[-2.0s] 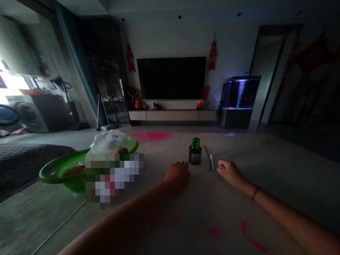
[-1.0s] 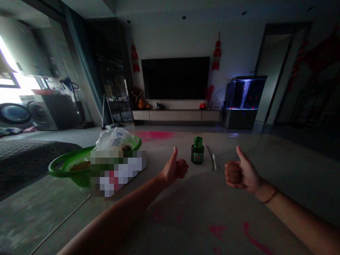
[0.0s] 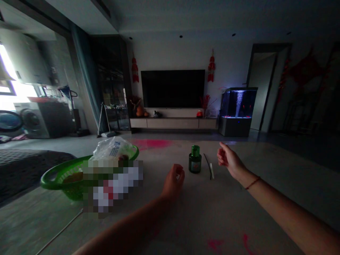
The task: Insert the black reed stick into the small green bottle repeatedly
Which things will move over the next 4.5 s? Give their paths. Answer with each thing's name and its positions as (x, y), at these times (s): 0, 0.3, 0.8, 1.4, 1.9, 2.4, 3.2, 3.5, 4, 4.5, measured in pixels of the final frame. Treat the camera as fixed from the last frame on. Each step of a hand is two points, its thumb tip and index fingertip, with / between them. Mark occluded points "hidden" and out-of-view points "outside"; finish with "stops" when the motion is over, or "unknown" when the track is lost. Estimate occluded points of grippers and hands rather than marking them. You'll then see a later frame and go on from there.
small green glass bottle: (195, 164) (195, 164) (195, 164) (197, 153) (195, 162) (197, 164) stops
shiny green bottle cap: (195, 150) (195, 150) (195, 150) (200, 137) (193, 149) (196, 150) (198, 153) (199, 153) stops
left hand: (184, 171)/(183, 171) (181, 171)/(181, 171) (181, 172)/(182, 171) (188, 168)/(187, 165) (206, 167)/(195, 157) (207, 169)/(198, 162) stops
right hand: (221, 143)/(220, 153) (196, 143)/(201, 140) (190, 162)/(193, 153) (194, 149)/(195, 144) (193, 164)/(192, 156) (194, 156)/(192, 149) (194, 153)/(194, 144) (194, 153)/(194, 145) (196, 153)/(195, 145) (198, 152)/(196, 148)

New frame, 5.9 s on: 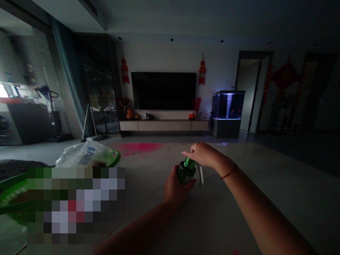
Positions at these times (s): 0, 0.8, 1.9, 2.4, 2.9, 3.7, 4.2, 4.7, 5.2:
right hand: (181, 154)/(192, 161) (182, 159)/(189, 160) (190, 167)/(179, 150) (190, 161)/(185, 152) (188, 161)/(186, 155) (186, 151)/(188, 150) (188, 155)/(182, 150) (190, 159)/(186, 148) (188, 159)/(187, 150)

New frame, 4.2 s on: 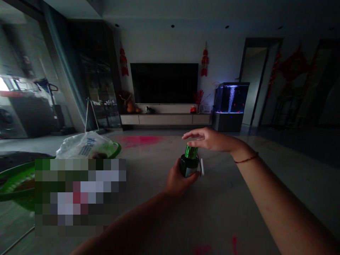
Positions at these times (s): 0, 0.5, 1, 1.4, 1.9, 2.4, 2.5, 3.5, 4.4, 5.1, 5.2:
right hand: (188, 146)/(183, 141) (190, 150)/(187, 139) (188, 150)/(187, 141) (188, 149)/(189, 141) (187, 149)/(190, 142) (187, 146)/(189, 141) (187, 148)/(190, 146) (187, 149)/(189, 142) (194, 150)/(188, 143) (193, 149)/(189, 141) (195, 151)/(188, 142)

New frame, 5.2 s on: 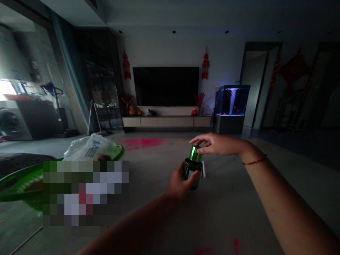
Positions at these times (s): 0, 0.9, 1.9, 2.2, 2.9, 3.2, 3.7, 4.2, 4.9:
shiny green bottle cap: (195, 154) (197, 155) (196, 155) (195, 155) (198, 153) (198, 153) (198, 153) (199, 148) (218, 162)
left hand: (197, 172)/(194, 166) (198, 173)/(194, 167) (198, 173)/(194, 167) (197, 172)/(194, 167) (199, 170)/(191, 163) (197, 169)/(189, 159) (195, 168)/(191, 160) stops
right hand: (197, 153)/(190, 144) (192, 151)/(193, 149) (198, 158)/(193, 150) (204, 158)/(199, 150) (194, 150)/(194, 148) (197, 150)/(195, 147) (198, 151)/(195, 143) (199, 145)/(195, 140) (216, 161)/(216, 159)

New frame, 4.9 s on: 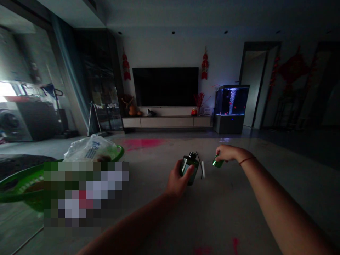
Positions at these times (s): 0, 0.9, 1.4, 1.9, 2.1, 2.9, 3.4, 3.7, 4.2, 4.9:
shiny green bottle cap: (218, 162) (217, 165) (219, 167) (219, 171) (218, 171) (224, 163) (223, 168) stops
right hand: (216, 161)/(216, 159) (216, 166)/(219, 165) (222, 174)/(221, 170) (213, 172)/(219, 169) (212, 172)/(214, 170) (223, 162)/(225, 163) (222, 168)/(225, 168) (211, 161)/(208, 152) (200, 173)/(193, 168) (195, 170)/(189, 161)

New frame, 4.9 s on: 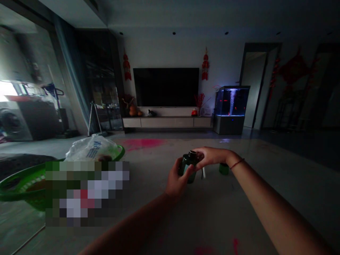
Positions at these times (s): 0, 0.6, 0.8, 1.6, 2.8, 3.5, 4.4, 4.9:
white stick: (204, 173) (204, 173) (204, 173) (204, 173) hidden (202, 166) (207, 168) (186, 141)
left hand: (192, 165)/(189, 160) (191, 168)/(185, 156) (191, 167)/(187, 157) (190, 165)/(184, 159) (178, 160)/(181, 159) (179, 162)/(181, 161) (178, 162)/(180, 163) (181, 166)/(182, 165)
right hand: (195, 171)/(190, 161) (194, 169)/(186, 156) (193, 169)/(186, 159) (191, 167)/(187, 161) (190, 173)/(184, 162) (204, 166)/(204, 168) (205, 154)/(203, 156) (196, 132)/(194, 132)

